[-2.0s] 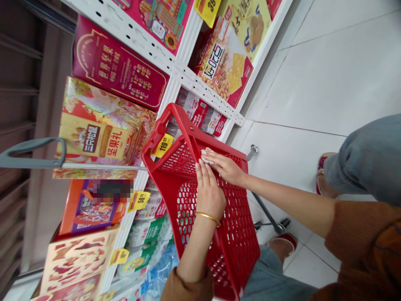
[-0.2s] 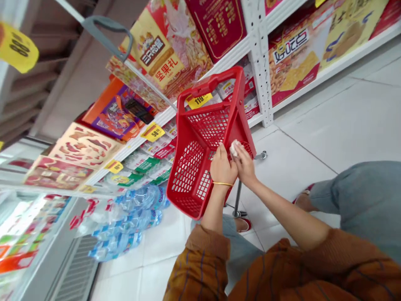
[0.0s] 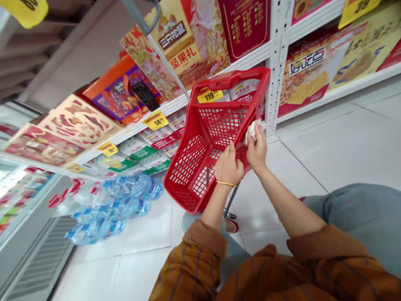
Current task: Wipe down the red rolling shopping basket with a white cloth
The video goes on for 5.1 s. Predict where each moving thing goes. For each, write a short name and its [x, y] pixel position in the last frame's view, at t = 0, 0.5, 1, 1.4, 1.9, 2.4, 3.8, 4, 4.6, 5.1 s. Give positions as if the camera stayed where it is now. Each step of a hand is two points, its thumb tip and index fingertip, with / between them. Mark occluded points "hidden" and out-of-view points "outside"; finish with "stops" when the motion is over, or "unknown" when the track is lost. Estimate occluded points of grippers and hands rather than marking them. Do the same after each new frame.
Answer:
red rolling shopping basket: [213, 142] [221, 139] [221, 140] [220, 141] [223, 140] [226, 137] [242, 135] [241, 136] stops
white cloth: [253, 130] [260, 130] [254, 141] [248, 150] [242, 154] [241, 160] [219, 188] [216, 193] [208, 205] [209, 193]
left hand: [237, 161]/[233, 142] [247, 160]/[244, 141] [250, 156]/[246, 142] [252, 160]/[245, 143] [240, 166]/[236, 154] [241, 165]/[238, 153] [216, 190]/[220, 175] [208, 190]/[214, 178] [203, 195]/[209, 184] [207, 198]/[211, 188]
right hand: [250, 136]/[253, 123] [257, 137]/[260, 120] [250, 149]/[252, 133] [247, 158]/[245, 144] [239, 162]/[241, 146] [233, 170]/[237, 155] [218, 196]/[217, 183] [217, 202]/[214, 188] [209, 213]/[205, 202] [214, 202]/[203, 197]

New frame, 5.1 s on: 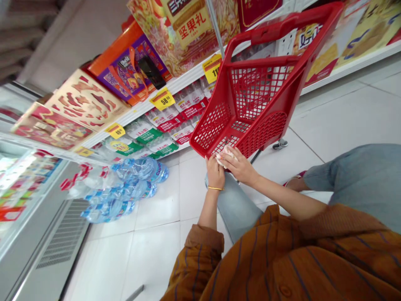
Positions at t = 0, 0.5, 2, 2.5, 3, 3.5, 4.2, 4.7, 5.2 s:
red rolling shopping basket: [254, 102] [251, 103] [252, 103] [246, 108] [247, 106] [248, 107] [244, 105] [239, 108] [238, 109]
white cloth: [222, 157] [227, 154] [218, 150] [215, 155] [221, 154] [229, 148] [227, 151] [229, 145] [229, 147]
left hand: [221, 162]/[223, 155] [222, 163]/[226, 161] [206, 165]/[211, 161] [213, 164]/[216, 159] [217, 163]/[218, 157] [219, 160]/[218, 154] [218, 162]/[220, 157] [220, 160]/[214, 151] [227, 160]/[223, 151]
right hand: [227, 165]/[217, 160] [232, 159]/[223, 159] [223, 154]/[214, 150] [218, 159]/[212, 156] [227, 156]/[218, 154] [234, 150]/[224, 147] [231, 153]/[220, 151] [233, 147]/[223, 144] [233, 149]/[224, 148]

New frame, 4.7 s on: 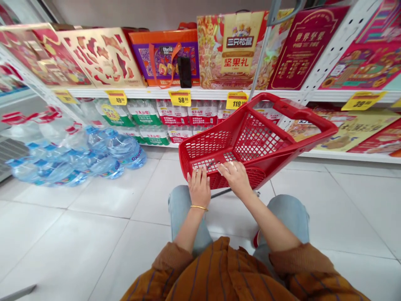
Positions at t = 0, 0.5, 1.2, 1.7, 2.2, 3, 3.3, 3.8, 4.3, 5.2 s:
red rolling shopping basket: [244, 144] [243, 144] [246, 144] [248, 141] [247, 142] [245, 144] [243, 142] [243, 140] [244, 140] [237, 141]
white cloth: [222, 168] [221, 171] [220, 170] [229, 167] [218, 169] [221, 164] [220, 164] [234, 162] [220, 165] [226, 165]
left hand: [208, 178]/[207, 167] [214, 181]/[214, 171] [216, 180]/[215, 171] [216, 180]/[215, 170] [215, 180]/[213, 170] [208, 177]/[204, 165] [219, 176]/[214, 163] stops
right hand: [224, 172]/[217, 166] [223, 174]/[217, 169] [220, 176]/[214, 168] [231, 170]/[224, 164] [219, 175]/[212, 167] [223, 168]/[217, 161] [221, 170]/[215, 162] [235, 165]/[229, 159] [222, 170]/[216, 163] [229, 166]/[224, 162]

